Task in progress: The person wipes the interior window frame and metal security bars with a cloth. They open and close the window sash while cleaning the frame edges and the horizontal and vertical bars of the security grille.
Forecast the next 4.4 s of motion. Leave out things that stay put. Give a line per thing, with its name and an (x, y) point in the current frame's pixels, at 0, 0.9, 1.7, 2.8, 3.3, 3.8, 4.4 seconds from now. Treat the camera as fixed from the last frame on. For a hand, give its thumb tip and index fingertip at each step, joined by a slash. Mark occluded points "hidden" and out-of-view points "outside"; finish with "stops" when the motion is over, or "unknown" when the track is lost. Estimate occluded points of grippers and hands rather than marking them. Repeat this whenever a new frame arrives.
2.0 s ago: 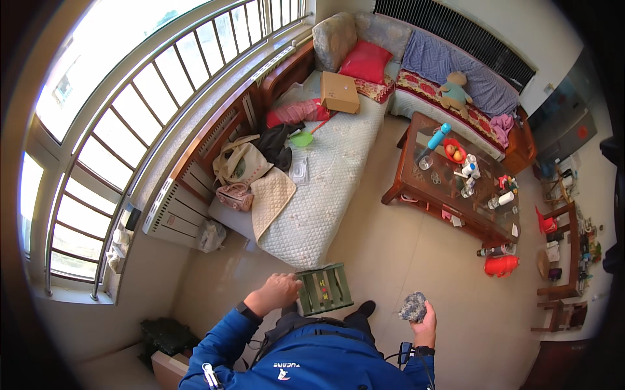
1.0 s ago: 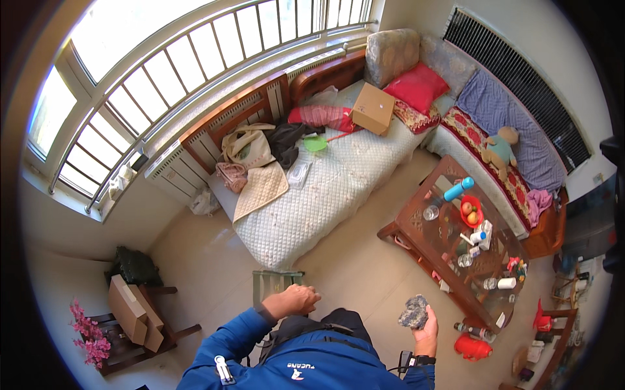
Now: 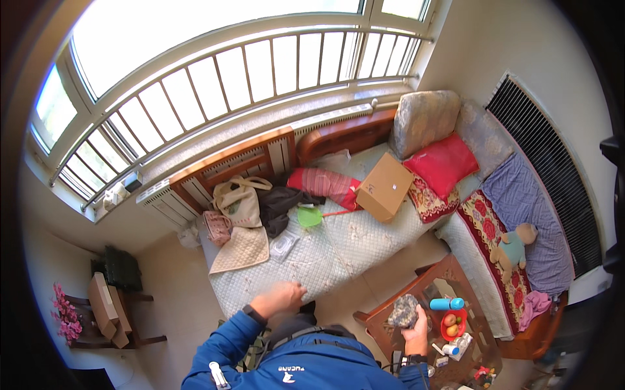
grey fluffy cleaning cloth: (403, 311) (441, 217) (440, 189) (390, 144) (383, 86) (360, 46) (359, 62)
left hand: (300, 302)/(298, 297) (355, 218)/(352, 209) (326, 132)/(323, 125) (292, 137)/(287, 136) (288, 139)/(284, 141) stops
right hand: (418, 304)/(409, 298) (449, 209)/(441, 208) (449, 181)/(442, 180) (395, 136)/(388, 137) (388, 85)/(387, 82) (354, 43)/(363, 43) (354, 63)/(356, 62)

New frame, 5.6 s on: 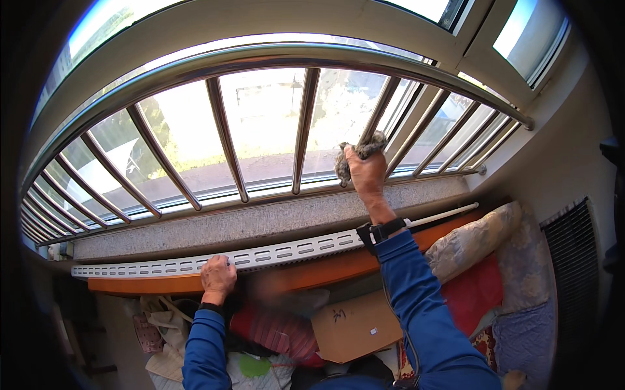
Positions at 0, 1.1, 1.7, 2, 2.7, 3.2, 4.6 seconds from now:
grey fluffy cleaning cloth: (357, 154) (347, 193) (316, 191) (309, 202) (270, 202) (321, 96) (437, 70)
right hand: (345, 146)/(353, 150) (337, 208)/(353, 189) (317, 201)/(322, 181) (298, 211)/(314, 196) (280, 215)/(276, 202) (301, 105)/(328, 87) (424, 65)/(433, 62)

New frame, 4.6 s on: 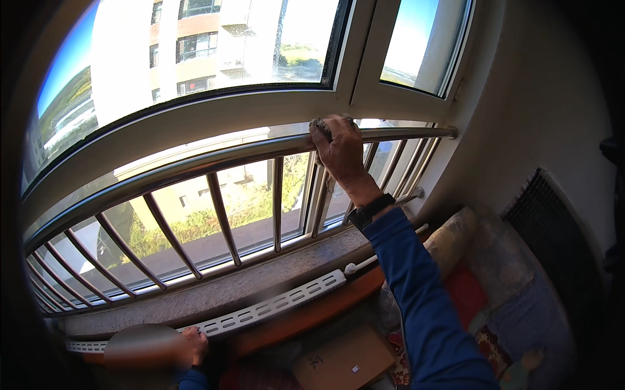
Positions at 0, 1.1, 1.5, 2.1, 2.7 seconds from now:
grey fluffy cleaning cloth: (325, 130) (339, 140) (223, 190) (186, 238) (187, 282)
right hand: (312, 130)/(321, 124) (327, 158)/(334, 124) (215, 208)/(214, 179) (173, 241)/(183, 232) (181, 288)/(185, 271)

